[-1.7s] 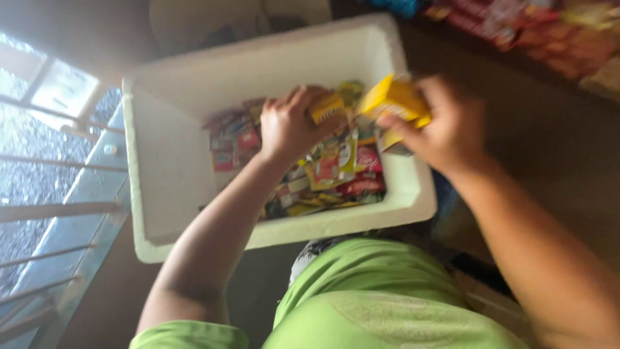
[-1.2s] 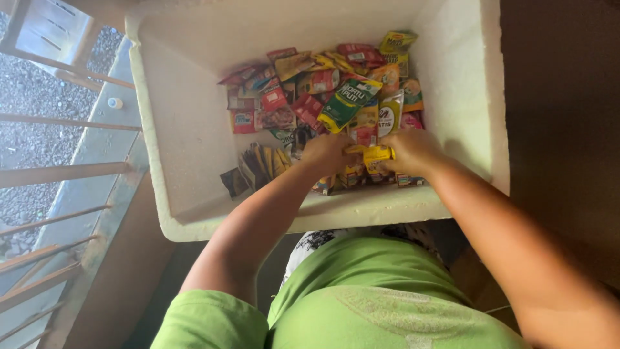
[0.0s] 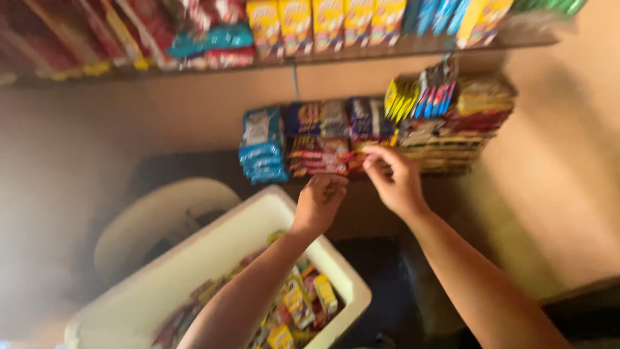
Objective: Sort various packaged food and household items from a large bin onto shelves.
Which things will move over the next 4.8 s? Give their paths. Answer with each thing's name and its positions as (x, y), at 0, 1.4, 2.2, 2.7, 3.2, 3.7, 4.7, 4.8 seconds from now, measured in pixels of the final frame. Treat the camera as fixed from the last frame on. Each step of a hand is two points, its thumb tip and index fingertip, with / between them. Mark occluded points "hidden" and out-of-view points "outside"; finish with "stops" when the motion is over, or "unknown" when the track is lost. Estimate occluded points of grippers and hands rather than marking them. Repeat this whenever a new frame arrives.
yellow Chuckie drink carton: (481, 21) (443, 53) (422, 98) (297, 257) (307, 310) (314, 303) hidden hidden
pair of yellow Chuckie drink cartons: (374, 21) (364, 54) (391, 95) (270, 255) (287, 330) (295, 328) hidden hidden
left hand: (342, 189)/(344, 182) (379, 65)/(363, 22) (387, 118)/(370, 76) (283, 247)/(266, 241) (281, 297)/(283, 306) (295, 302)/(293, 305) (319, 88)/(307, 52) (320, 73)/(299, 34)
right hand: (364, 167)/(362, 155) (428, 68)/(457, 34) (421, 112)/(416, 79) (314, 261)/(285, 244) (305, 316)/(307, 300) (321, 309)/(313, 299) (335, 104)/(340, 61) (338, 92)/(347, 43)

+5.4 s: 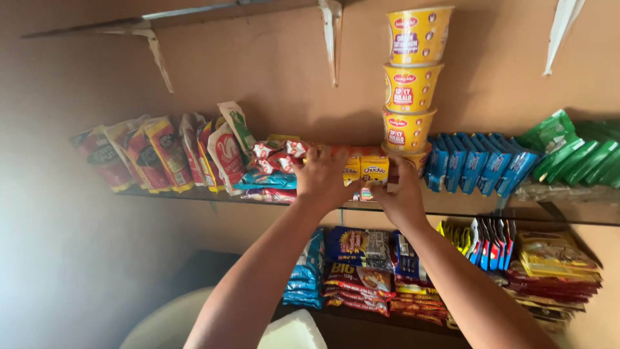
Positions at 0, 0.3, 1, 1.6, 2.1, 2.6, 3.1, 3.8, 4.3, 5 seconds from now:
pair of yellow Chuckie drink cartons: (343, 174) (342, 179) (326, 213) outside outside outside stops
yellow Chuckie drink carton: (374, 176) (374, 182) (357, 216) outside outside outside hidden hidden hidden hidden
bunch of red and white sachets: (277, 156) (277, 156) (277, 156) hidden hidden hidden hidden (296, 171) (289, 165) (210, 245)
left hand: (360, 186)/(343, 150) (343, 190)/(351, 155) (333, 200)/(350, 189) outside outside outside outside/(274, 340) (299, 180)/(296, 147) (298, 168)/(295, 151) (242, 213)/(241, 194)
right hand: (370, 188)/(388, 153) (372, 187)/(389, 161) (374, 217)/(389, 189) outside outside outside outside (316, 186)/(310, 144) (315, 167)/(298, 147) (294, 215)/(286, 197)

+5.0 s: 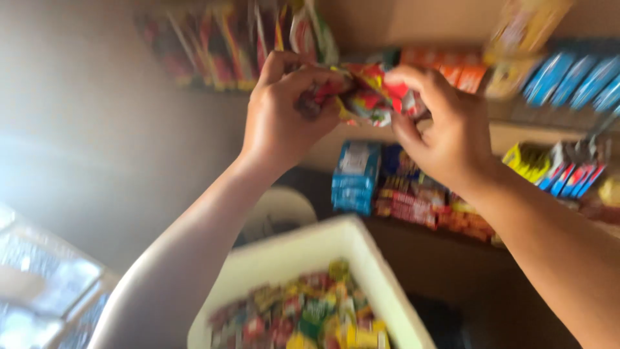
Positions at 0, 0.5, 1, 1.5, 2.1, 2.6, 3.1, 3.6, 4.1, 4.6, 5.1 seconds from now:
bunch of red and white sachets: (363, 95) (283, 287) (259, 337) outside outside stops
bunch of teal and pink candy bags: (359, 79) (359, 79) (359, 79) (359, 79) (359, 79) (359, 79) (363, 65) (377, 45) (378, 75) (341, 198) (318, 302)
left hand: (331, 102)/(336, 75) (293, 295)/(293, 274) outside (270, 344)/(268, 333) (311, 258)/(312, 244) (368, 118)/(356, 76) (382, 106)/(394, 78) (363, 42)/(358, 39) (385, 125)/(380, 105) (311, 223)/(295, 188) (309, 307)/(314, 311)
right hand: (394, 106)/(399, 78) (331, 287)/(324, 265) (288, 348)/(287, 321) outside/(285, 326) (317, 265)/(314, 239) (391, 135)/(392, 114) (394, 75)/(387, 76) (397, 63)/(399, 80) (402, 68)/(390, 77) (367, 216)/(362, 181) (337, 292)/(334, 302)

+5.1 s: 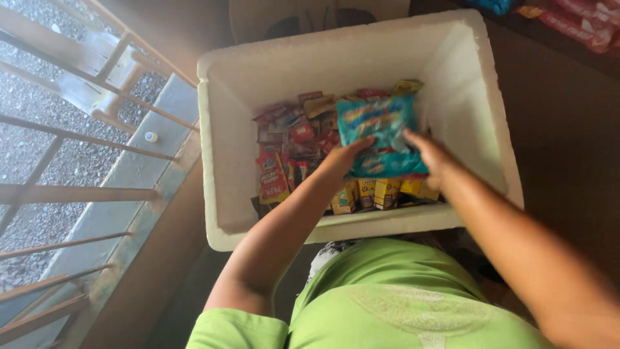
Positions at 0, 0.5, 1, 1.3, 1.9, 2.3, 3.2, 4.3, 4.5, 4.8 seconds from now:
bunch of teal and pink candy bags: (381, 136) (401, 113) (428, 81) stops
orange box pack: hidden hidden hidden hidden hidden hidden hidden (357, 88) (326, 94) (300, 86)
orange box pack: hidden hidden hidden hidden hidden hidden hidden (399, 105) (369, 119) (330, 119)
left hand: (371, 139)/(370, 144) (393, 122)/(384, 120) (428, 143)/(432, 141) (447, 98)/(453, 92) outside outside outside (330, 116)/(333, 120) (314, 123)/(319, 124) (311, 130)/(307, 119)
right hand: (405, 129)/(394, 139) (425, 144)/(437, 129) (429, 146)/(427, 128) (449, 103)/(449, 92) outside outside outside (393, 108)/(392, 97) (373, 115)/(374, 108) (336, 123)/(333, 114)

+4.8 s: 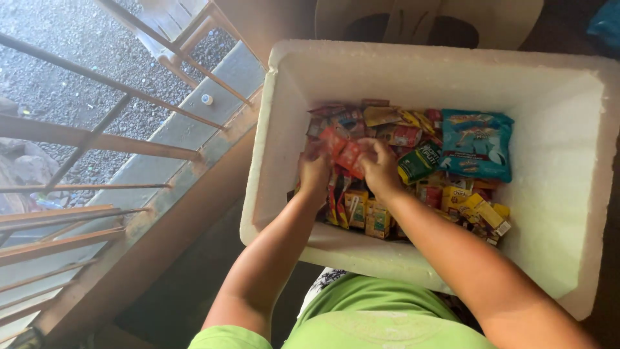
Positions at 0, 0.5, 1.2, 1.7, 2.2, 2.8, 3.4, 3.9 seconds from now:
orange box pack: (332, 143) (361, 168) stops
orange box pack: (354, 157) hidden hidden hidden hidden hidden hidden (396, 157)
left hand: (330, 154)/(330, 141) (368, 152)/(371, 148) unknown
right hand: (358, 155)/(358, 144) (371, 156)/(367, 152) outside unknown

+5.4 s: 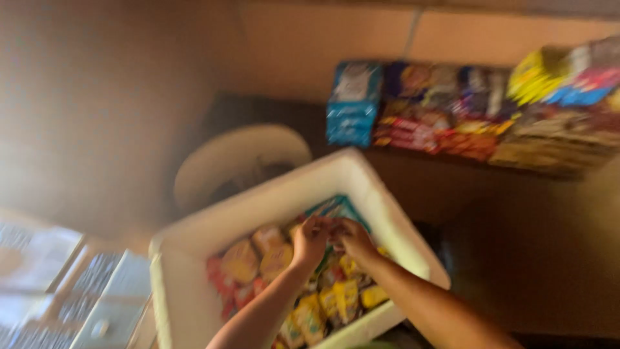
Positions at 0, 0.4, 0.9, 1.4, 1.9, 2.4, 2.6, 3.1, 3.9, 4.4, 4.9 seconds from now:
bunch of blue snack packets: outside outside outside outside outside outside outside (369, 159) (337, 200) (337, 200) hidden
left hand: (327, 226)/(329, 222) (449, 154)/(450, 140) outside outside outside outside (547, 13)/outside (359, 193)/(336, 172) (348, 248)/(339, 225) (393, 193)/(393, 176) outside
right hand: (333, 232)/(330, 228) (463, 145)/(461, 138) outside outside outside outside outside (399, 175)/(413, 166) (373, 234)/(374, 214) (396, 190)/(395, 179) outside

